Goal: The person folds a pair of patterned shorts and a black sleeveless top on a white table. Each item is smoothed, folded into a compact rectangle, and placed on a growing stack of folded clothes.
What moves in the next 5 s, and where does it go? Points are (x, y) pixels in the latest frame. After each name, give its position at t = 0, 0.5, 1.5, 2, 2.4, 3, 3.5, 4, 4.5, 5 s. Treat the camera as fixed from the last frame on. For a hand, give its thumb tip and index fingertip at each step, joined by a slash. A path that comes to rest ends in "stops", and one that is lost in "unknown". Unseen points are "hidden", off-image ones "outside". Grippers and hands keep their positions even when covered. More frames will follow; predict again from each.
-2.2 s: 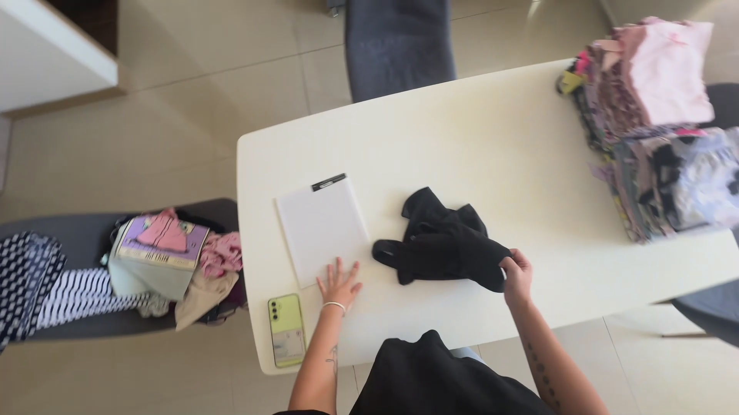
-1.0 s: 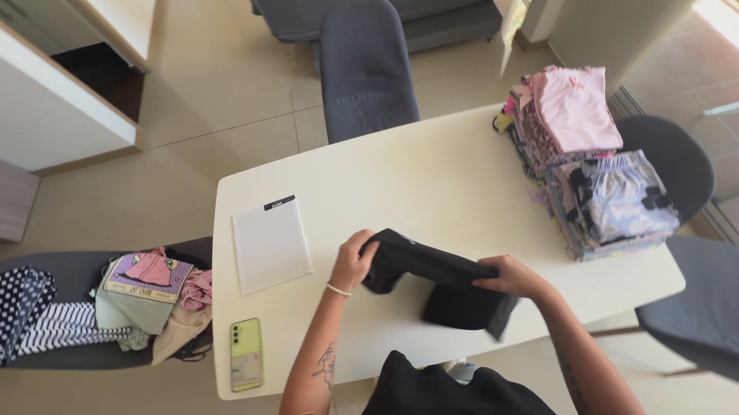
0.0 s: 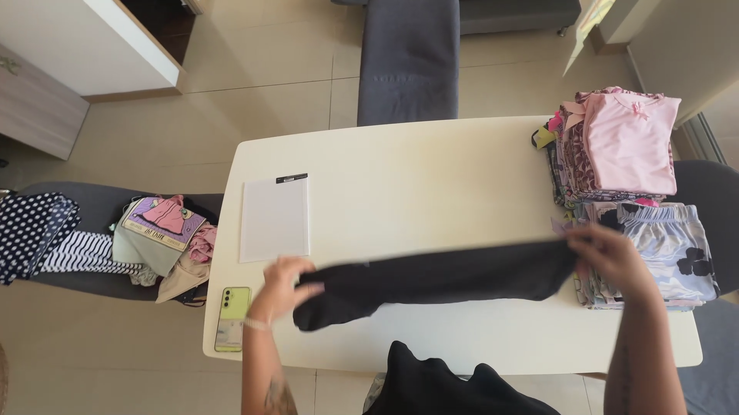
black sleeveless top: (436, 278) (411, 243) (443, 202) (445, 223) (453, 239) (414, 157) (414, 234) (412, 243) stops
left hand: (323, 287)/(315, 270) (406, 309)/(401, 280) (344, 177)/(334, 167) (313, 213)/(307, 212) (325, 221)/(323, 216) (295, 177)/(299, 165) (364, 302)/(362, 283) (350, 331)/(357, 307) (379, 300)/(376, 285) (386, 292)/(381, 270)
right hand: (570, 244)/(564, 236) (465, 310)/(461, 279) (548, 147)/(555, 134) (606, 171)/(582, 160) (590, 180)/(566, 171) (609, 176)/(588, 151) (501, 308)/(490, 301) (501, 328)/(499, 326) (480, 306)/(474, 296) (452, 309)/(456, 284)

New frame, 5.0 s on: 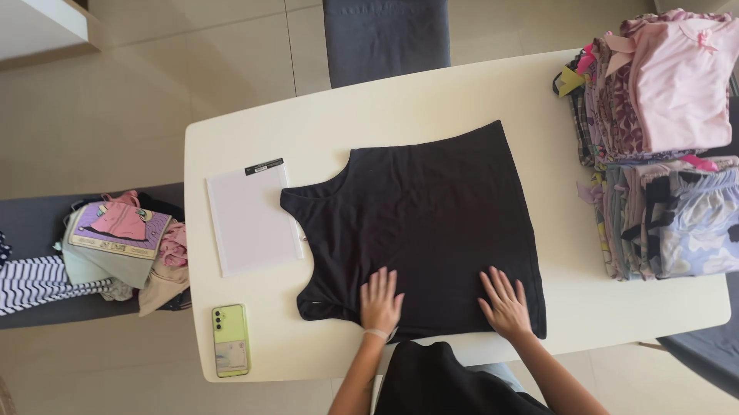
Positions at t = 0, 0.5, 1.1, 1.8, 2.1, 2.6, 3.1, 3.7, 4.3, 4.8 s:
black sleeveless top: (421, 233) (423, 228) (415, 236) (420, 235) (424, 243) (422, 263) (425, 269) (430, 264) (423, 260) (422, 261)
left hand: (405, 292)/(396, 270) (418, 263)/(414, 239) (333, 216)/(329, 196) (374, 183)/(372, 153) (358, 187)/(362, 180) (361, 250)/(368, 246) (361, 262)/(368, 256) (431, 222)/(429, 201) (384, 220)/(374, 199) (389, 305)/(382, 279)
right hand: (477, 299)/(480, 272) (446, 260)/(445, 233) (473, 205)/(475, 182) (476, 160)/(465, 140) (492, 172)/(488, 164) (516, 221)/(510, 220) (526, 241)/(513, 233) (440, 222)/(432, 201) (481, 211)/(486, 187) (512, 294)/(516, 265)

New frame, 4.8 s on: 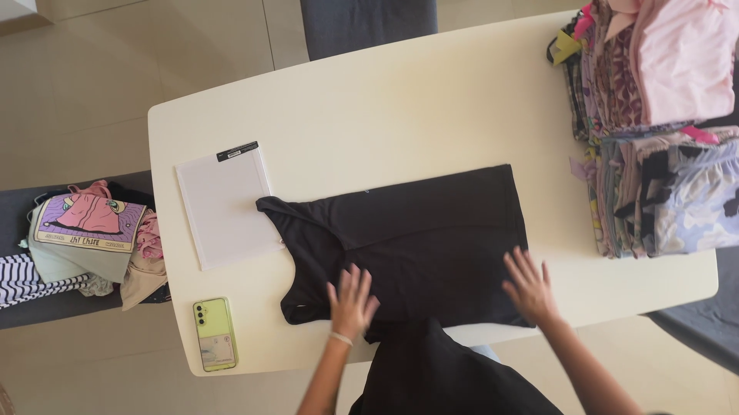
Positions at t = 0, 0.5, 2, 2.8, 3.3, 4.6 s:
black sleeveless top: (410, 251) (412, 256) (412, 231) stops
left hand: (377, 298)/(368, 272) (376, 333)/(380, 323) (416, 251)/(420, 229) (363, 267)/(356, 243) (324, 290)/(305, 270) (335, 262)/(333, 238)
right hand: (503, 281)/(506, 252) (537, 320)/(519, 301) (451, 239)/(446, 223) (461, 280)/(447, 263) (482, 282)/(470, 262) (520, 222)/(528, 203)

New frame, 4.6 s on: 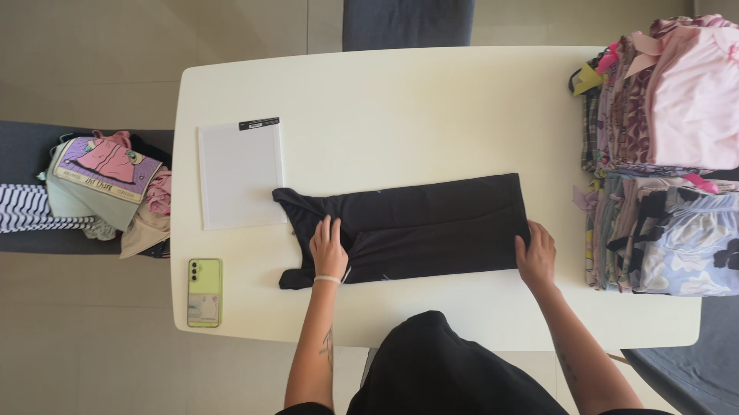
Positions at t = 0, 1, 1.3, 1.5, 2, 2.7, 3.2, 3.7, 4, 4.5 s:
black sleeveless top: (410, 231) (407, 233) (405, 233) (410, 233) (414, 234) (378, 241) (322, 247) (331, 243) (320, 240) (326, 239)
left hand: (332, 243)/(334, 220) (275, 205)/(275, 196) (275, 216)/(273, 205) (293, 210)/(288, 191) (444, 274)/(453, 252) (403, 241)/(405, 217) (285, 235)/(294, 213) (291, 240)/(276, 221) (279, 241)/(270, 217) (318, 264)/(325, 242)
right hand: (516, 237)/(527, 221) (501, 232)/(510, 211) (503, 229)/(512, 210) (513, 218)/(535, 207) (508, 216)/(523, 215) (435, 243)/(439, 205) (286, 273)/(296, 225) (313, 271)/(307, 253) (330, 274)/(322, 262) (364, 241)/(388, 229)

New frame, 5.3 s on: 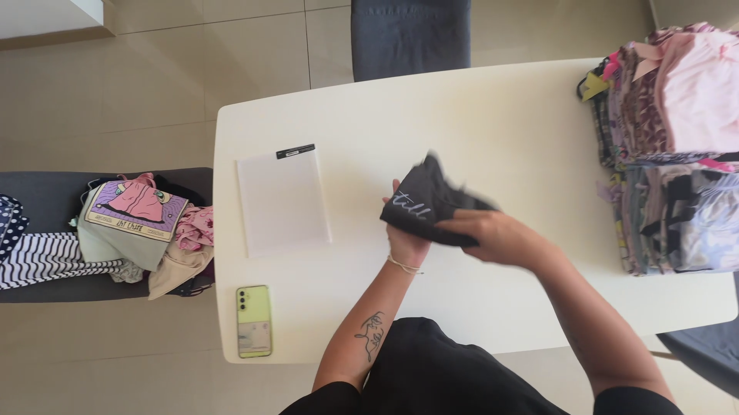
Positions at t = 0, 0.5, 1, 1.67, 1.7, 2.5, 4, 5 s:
black sleeveless top: (436, 205) (461, 244) (462, 247) (470, 247) (470, 246) (469, 246) (461, 219) (461, 220)
left hand: (385, 199)/(401, 184) (420, 286)/(414, 273) (424, 253)/(412, 247) (441, 260)/(435, 263) (441, 261)/(436, 265) (444, 265)/(440, 250) (425, 227)/(414, 220) (459, 232)/(460, 212)
right hand: (463, 251)/(441, 229) (487, 329)/(475, 322) (506, 258)/(509, 248) (506, 254)/(507, 253) (507, 255)/(509, 255) (520, 256)/(519, 250) (502, 220)/(502, 218) (482, 235)/(482, 217)

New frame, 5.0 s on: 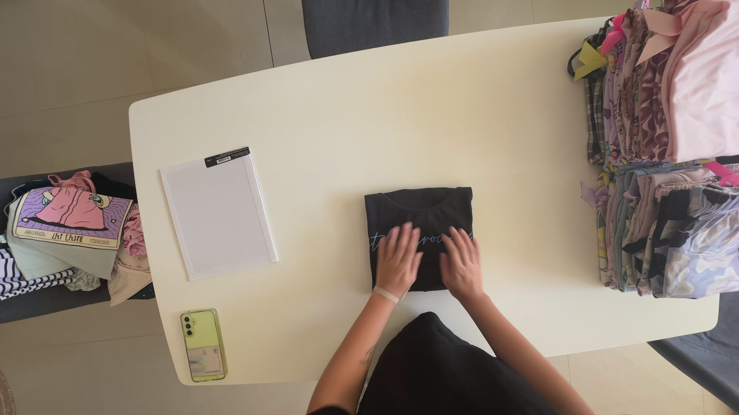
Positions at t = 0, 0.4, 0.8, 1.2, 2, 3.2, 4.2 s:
black sleeveless top: (420, 236) (423, 238) (424, 242) (425, 256) (593, 327) outside outside
left hand: (418, 252)/(418, 230) (415, 235)/(416, 212) (384, 238)/(361, 227) (397, 259)/(387, 240) (548, 318)/(548, 276) outside outside/(730, 308)
right hand: (445, 252)/(445, 234) (444, 231)/(452, 206) (460, 236)/(485, 223) (463, 251)/(462, 250) (654, 324)/(651, 309) outside outside/(731, 403)

